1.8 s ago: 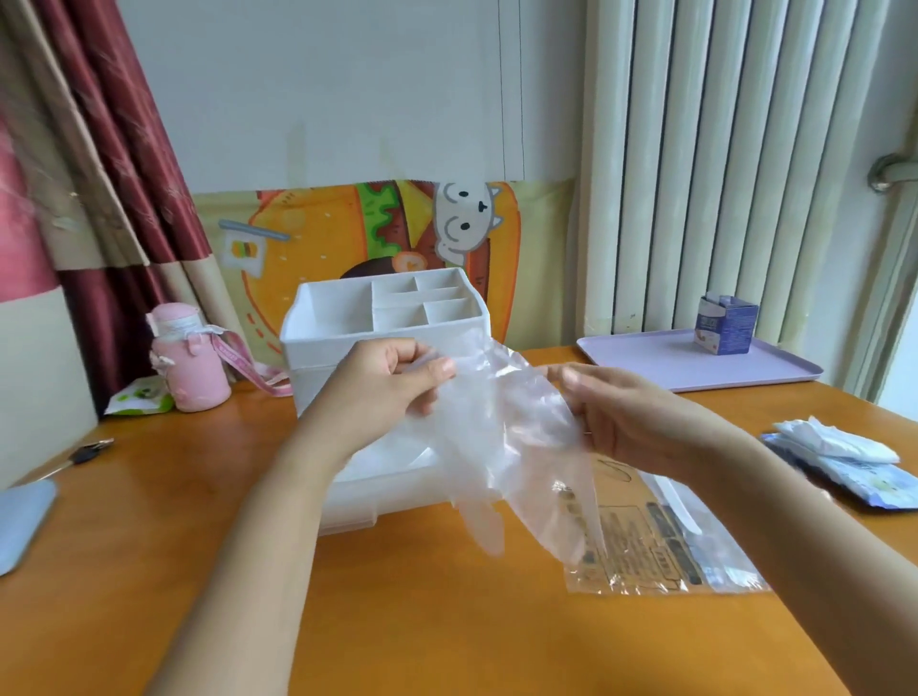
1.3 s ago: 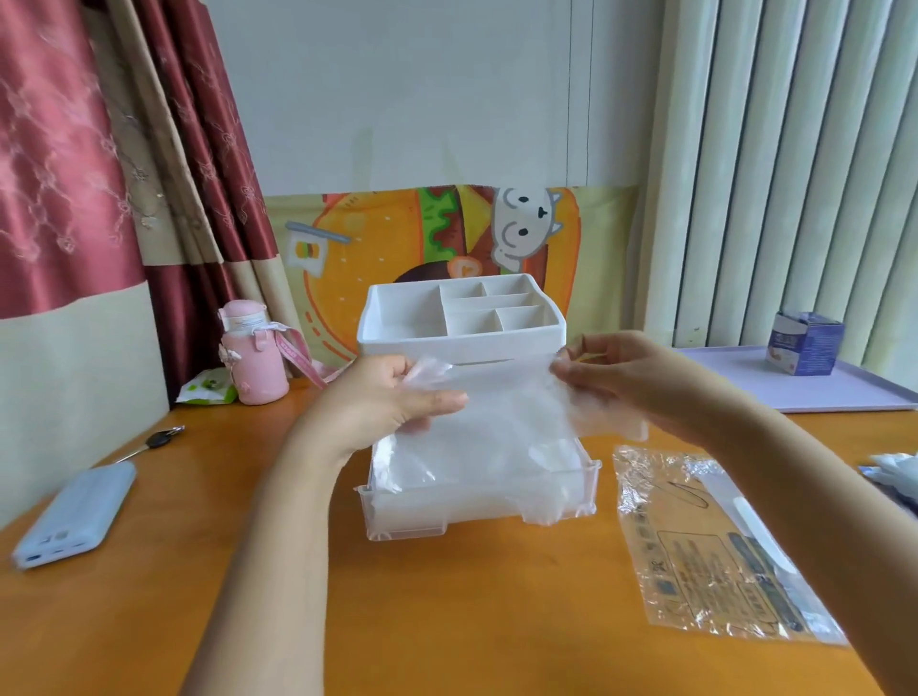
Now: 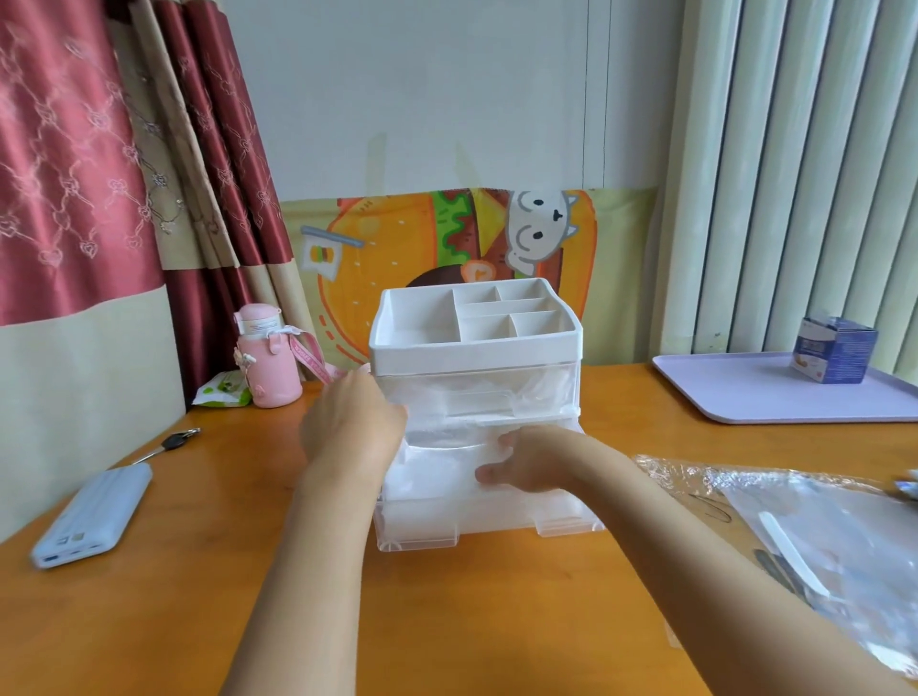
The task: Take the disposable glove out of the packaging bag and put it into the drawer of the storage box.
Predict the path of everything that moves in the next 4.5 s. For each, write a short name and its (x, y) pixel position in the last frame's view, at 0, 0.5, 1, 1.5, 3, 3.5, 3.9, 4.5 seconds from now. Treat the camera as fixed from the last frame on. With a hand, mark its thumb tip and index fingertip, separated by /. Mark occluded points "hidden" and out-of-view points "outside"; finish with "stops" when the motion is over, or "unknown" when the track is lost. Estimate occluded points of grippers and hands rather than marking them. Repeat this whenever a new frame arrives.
clear disposable glove: (452, 456) (480, 456) (488, 464) hidden hidden hidden hidden hidden
clear disposable glove: hidden hidden hidden hidden (885, 503) (891, 540) (791, 579) (574, 450)
clear printed packaging bag: (789, 552) (789, 552) (789, 552) (789, 552) (774, 543) (799, 578) stops
left hand: (392, 397)/(379, 407) (457, 472)/(454, 485) (439, 475)/(453, 473) (554, 414)/(532, 403) (710, 584)/(686, 528) (834, 536)/(740, 456) (782, 441)/(768, 504) (509, 384)/(506, 392)
right hand: (475, 467)/(499, 447) (465, 485)/(485, 440) (511, 482)/(498, 443) (605, 409)/(593, 406) outside (917, 468)/(909, 479) (835, 485)/(819, 482) (640, 397)/(663, 408)

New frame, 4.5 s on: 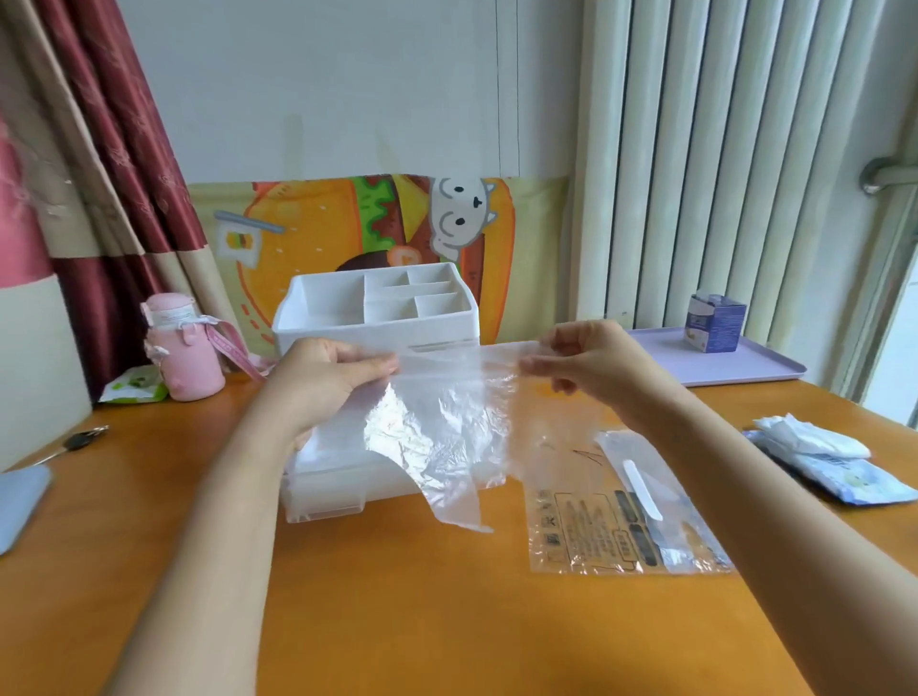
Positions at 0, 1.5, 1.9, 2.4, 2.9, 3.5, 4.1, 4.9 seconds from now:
clear disposable glove: (459, 416) (373, 441) (385, 436) hidden hidden hidden hidden hidden
clear disposable glove: (667, 495) (667, 495) (667, 495) (667, 495) (667, 495) (691, 489) (753, 417) (654, 523)
clear printed packaging bag: (631, 502) (631, 502) (631, 502) (631, 502) (631, 502) (652, 493) (672, 502) (680, 505)
left hand: (400, 360)/(396, 368) (376, 395)/(355, 425) (337, 450)/(353, 454) (383, 430)/(361, 425) (595, 416)/(558, 463) (597, 529)/(587, 489) (605, 527)/(610, 502) (594, 438)/(589, 411)
right hand: (516, 367)/(537, 375) (361, 453)/(385, 410) (378, 462)/(394, 414) (413, 413)/(396, 403) (621, 387)/(644, 428) (744, 488)/(728, 476) (736, 398)/(727, 408) (682, 447)/(654, 443)

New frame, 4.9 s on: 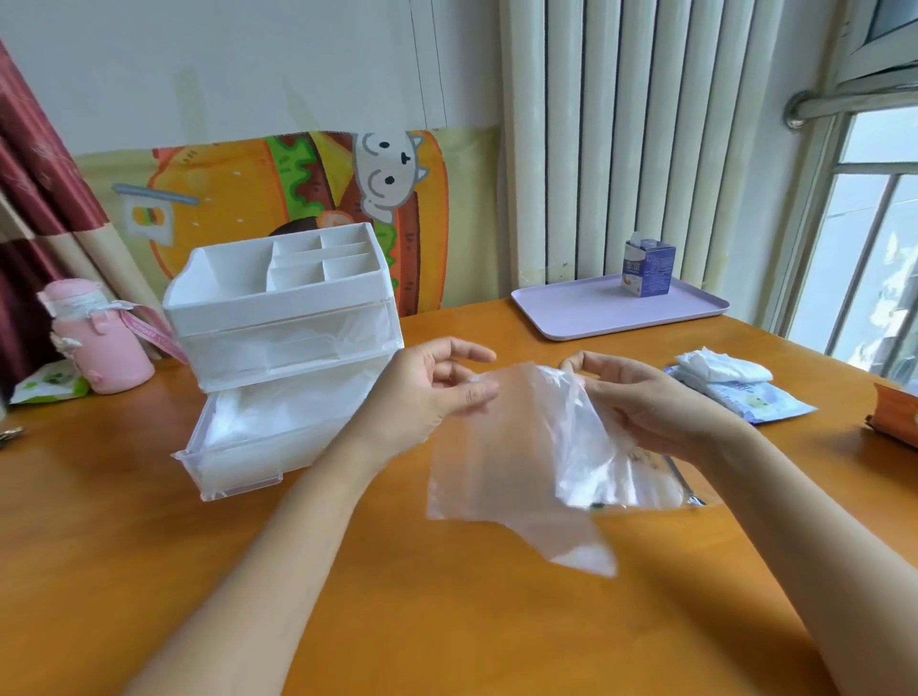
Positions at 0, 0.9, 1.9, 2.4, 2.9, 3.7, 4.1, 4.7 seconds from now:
clear disposable glove: (538, 459) (301, 404) (255, 404) (306, 406) (318, 404) hidden hidden hidden
translucent plastic drawer: (287, 433) (287, 433) (287, 433) (287, 433) (287, 433) (287, 433) (303, 421) (300, 408)
left hand: (498, 386)/(494, 361) (253, 343)/(249, 356) (205, 329)/(212, 335) (278, 423)/(289, 411) (295, 428)/(283, 415) (307, 416)/(285, 394) (258, 454)/(240, 391) (228, 440)/(215, 401)
right hand: (572, 385)/(557, 385) (335, 338)/(303, 335) (289, 422)/(291, 396) (306, 416)/(279, 407) (330, 423)/(333, 388) (345, 441)/(337, 420) (386, 422)/(383, 369) (368, 405)/(397, 346)

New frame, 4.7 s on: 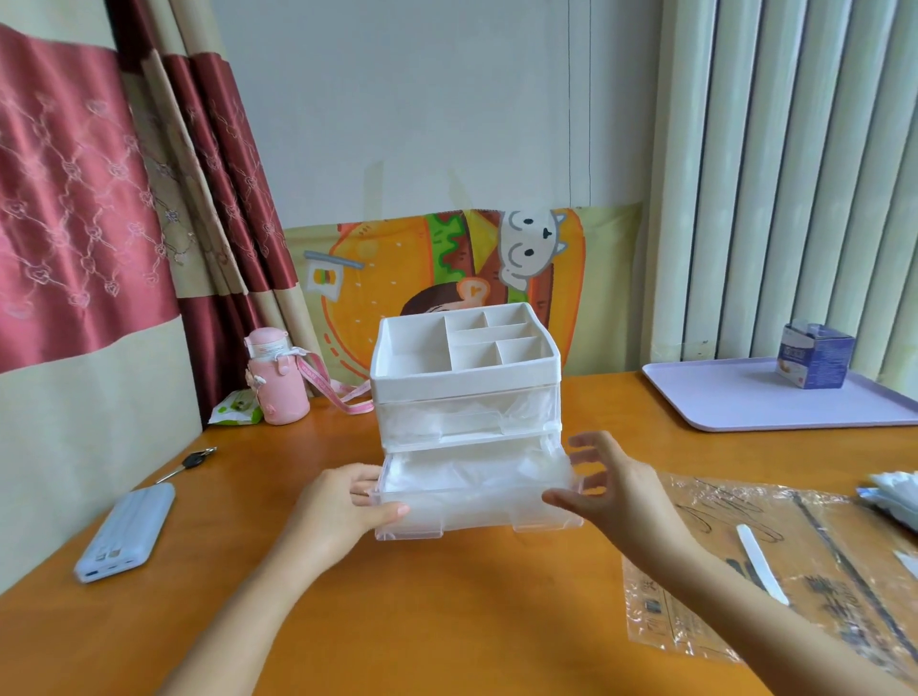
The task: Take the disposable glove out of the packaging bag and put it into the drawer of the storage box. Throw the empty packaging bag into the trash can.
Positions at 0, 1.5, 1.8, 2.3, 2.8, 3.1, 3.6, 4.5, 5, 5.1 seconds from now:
clear printed packaging bag: (775, 567) (775, 567) (775, 567) (871, 657) hidden hidden outside outside outside outside
translucent plastic drawer: (476, 488) (468, 461) (468, 461) (468, 461) (468, 461) hidden hidden hidden hidden hidden
left hand: (408, 507)/(395, 465) (400, 481)/(380, 503) (561, 535)/(538, 540) (749, 617)/(753, 591) outside unknown
right hand: (540, 495)/(565, 435) (540, 460)/(554, 440) (754, 524)/(823, 499) outside/(856, 582) unknown

